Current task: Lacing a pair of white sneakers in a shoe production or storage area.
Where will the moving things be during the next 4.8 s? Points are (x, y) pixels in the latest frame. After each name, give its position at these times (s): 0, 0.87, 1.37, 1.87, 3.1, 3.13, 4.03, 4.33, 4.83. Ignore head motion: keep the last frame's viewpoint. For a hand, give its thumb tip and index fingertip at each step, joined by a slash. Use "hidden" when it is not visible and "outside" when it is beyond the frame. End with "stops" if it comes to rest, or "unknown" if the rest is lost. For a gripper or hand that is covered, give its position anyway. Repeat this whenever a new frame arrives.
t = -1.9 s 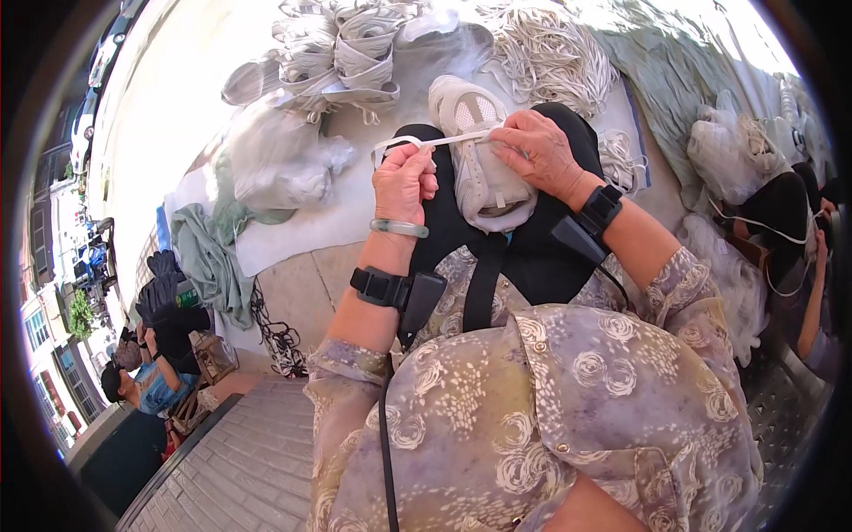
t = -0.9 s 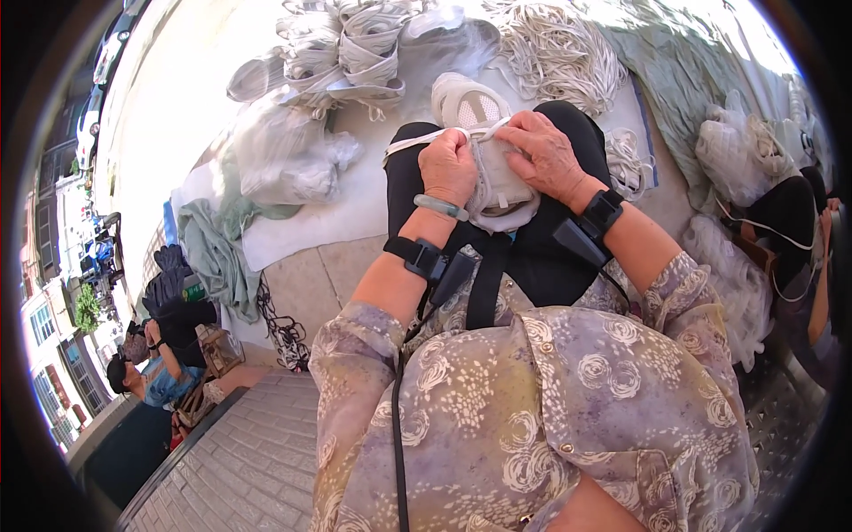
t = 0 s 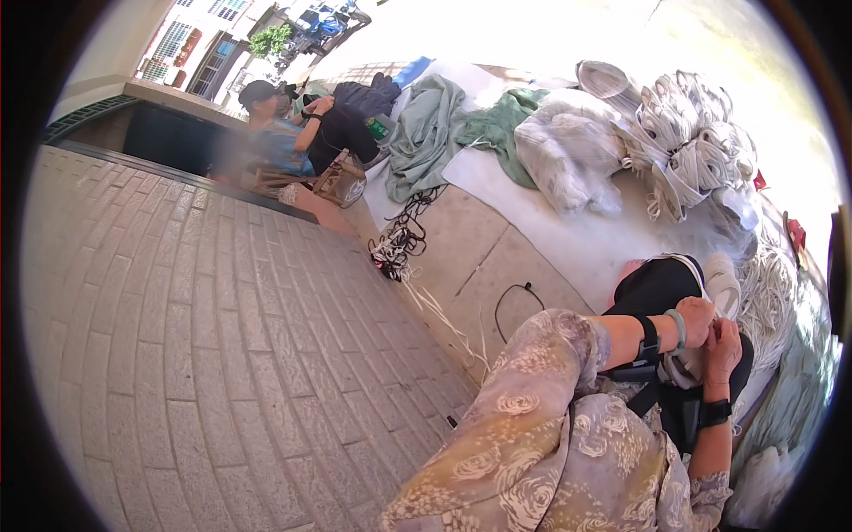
white sneaker: (712, 313) (703, 326) (700, 327) stops
white shoelace: (703, 293) (711, 318) (713, 326) (720, 321) (719, 337) (720, 338) (709, 331) (720, 343) (719, 328)
left hand: (701, 326)/(702, 318) (689, 324)/(698, 313) (703, 297)/(703, 288) (710, 296)/(720, 271) (711, 295)/(708, 299) (712, 296)/(707, 301) (700, 301)/(703, 298) (712, 320)/(714, 317) (712, 329)/(712, 321)
right hand: (713, 326)/(717, 327) (728, 404)/(730, 406) (718, 447)/(721, 446) (714, 359)/(723, 347) (737, 451)/(744, 449) (737, 450)/(744, 449) (716, 483)/(721, 481) (721, 391)/(738, 379) (715, 348)/(720, 344)

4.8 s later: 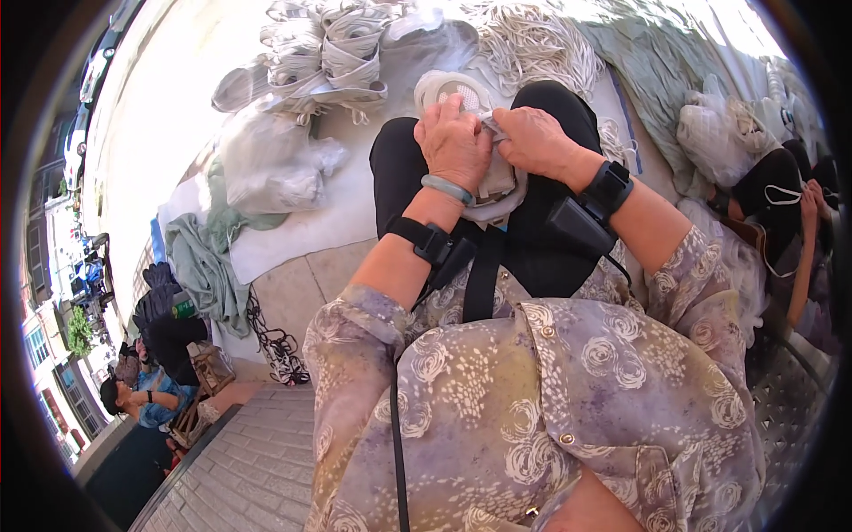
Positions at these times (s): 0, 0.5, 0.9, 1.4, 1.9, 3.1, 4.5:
white shoelace: (489, 124) (497, 128) (497, 125) (451, 145) (465, 142) (479, 133) (480, 138)
left hand: (484, 133)/(476, 129) (491, 132)/(480, 124) (485, 133)/(476, 125) (298, 350)/(294, 343) (410, 173)/(411, 166) (458, 152)/(451, 149) (387, 280)/(389, 281)
right hand: (505, 141)/(507, 131) (513, 138)/(502, 134) (511, 144)/(501, 124) (493, 146)/(507, 97) (487, 159)/(488, 141) (501, 129)/(531, 137) (498, 124)/(513, 128)

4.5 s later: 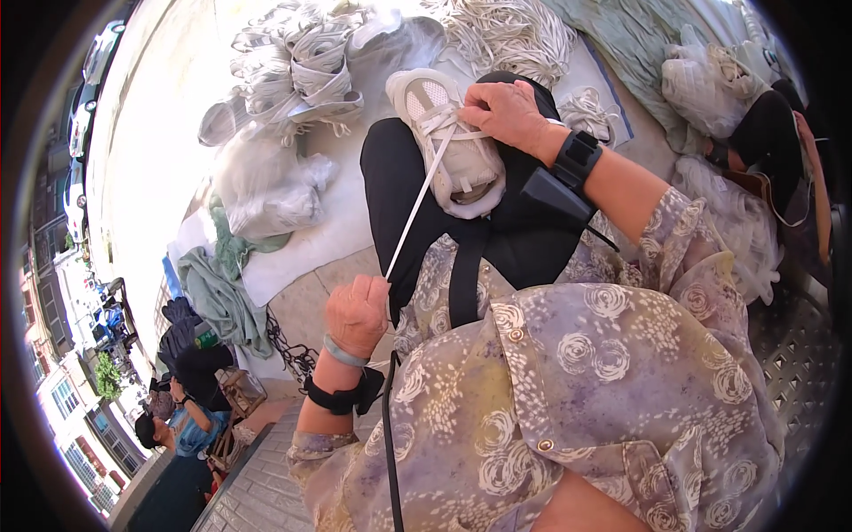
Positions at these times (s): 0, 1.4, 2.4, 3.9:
left hand: (379, 285)/(380, 285) (230, 338)/(237, 346) (410, 128)/(412, 135) (419, 133)/(421, 137)

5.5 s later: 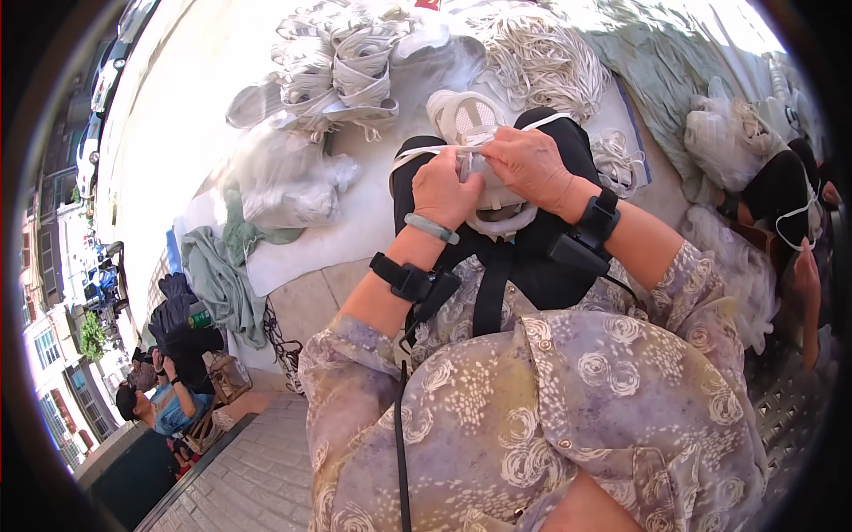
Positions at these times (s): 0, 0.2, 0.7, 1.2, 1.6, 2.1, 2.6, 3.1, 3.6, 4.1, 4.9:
white shoelace: (475, 141) (467, 145) (481, 148) (492, 147) (486, 148) (483, 146) (486, 147) (485, 146) (486, 142) (507, 134) (485, 148)
left hand: (477, 177)/(461, 154) (467, 174)/(462, 157) (463, 172)/(460, 151) (466, 161)/(453, 146) (446, 133)/(430, 113) (418, 120)/(410, 110) (416, 132)/(412, 123) (455, 161)/(458, 148) (467, 168)/(461, 146) (497, 153)/(496, 143) (355, 218)/(352, 216)
right hand: (493, 158)/(492, 155) (479, 161)/(479, 159) (537, 170)/(537, 166) (667, 247)/(672, 247) (559, 175)/(554, 156) (533, 168)/(531, 159) (547, 169)/(549, 170) (656, 215)/(659, 222) (510, 175)/(517, 142) (519, 167)/(522, 152) (522, 172)/(524, 125)

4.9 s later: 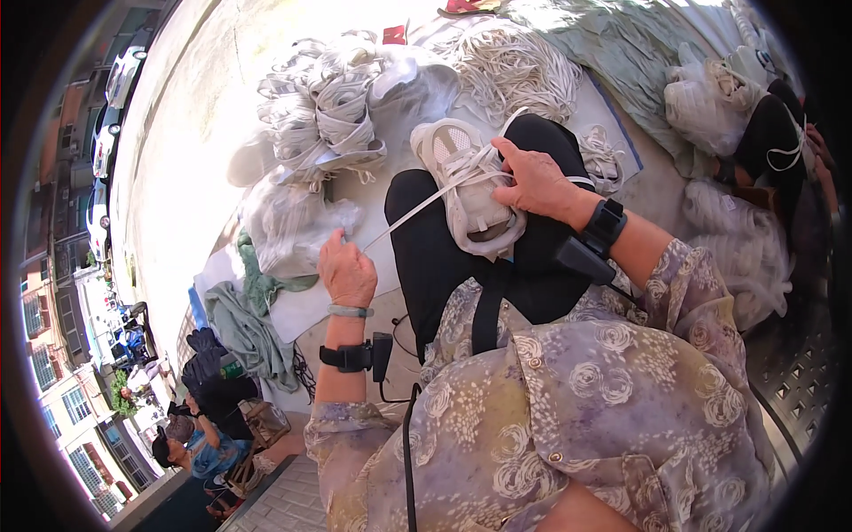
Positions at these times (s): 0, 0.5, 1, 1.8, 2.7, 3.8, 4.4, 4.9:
left hand: (358, 259)/(355, 258) (348, 306)/(342, 309) (456, 189)/(443, 194) (427, 269)/(423, 272) (469, 242)/(468, 243) (461, 251)/(464, 247) (380, 247)/(376, 252) (323, 302)/(323, 301)
right hand: (502, 191)/(496, 144) (484, 162)/(498, 139) (493, 145)/(490, 141) (498, 174)/(499, 170) (500, 203)/(505, 180) (668, 447)/(644, 452) (512, 191)/(504, 186) (694, 94)/(689, 87)

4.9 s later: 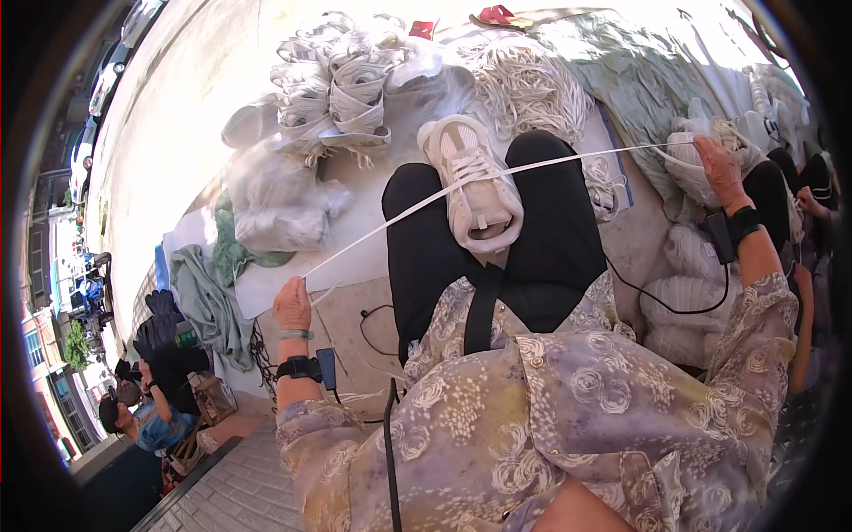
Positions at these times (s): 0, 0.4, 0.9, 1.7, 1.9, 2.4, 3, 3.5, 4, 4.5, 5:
white shoelace: (473, 173) (474, 170) (477, 175) (502, 171) (519, 165) (514, 179) (492, 171) (486, 179) (482, 180) (475, 173) (474, 167)
left hand: (301, 281)/(300, 280) (232, 333)/(233, 339) (242, 330)/(241, 340) (393, 239)/(399, 209) (528, 194)/(532, 176) (516, 205)/(523, 215) (303, 249)/(306, 234) (169, 317)/(168, 320) (203, 304)/(204, 320) (452, 211)/(453, 220) (440, 173)/(445, 184)
right hand: (701, 146)/(697, 139) (764, 143)/(762, 132) (751, 153)/(745, 140) (599, 110)/(584, 95) (533, 127)/(518, 116) (540, 158)/(524, 168) (710, 115)/(694, 109) (791, 146)/(789, 151) (770, 129)/(769, 145) (518, 189)/(519, 196) (506, 156)/(503, 158)

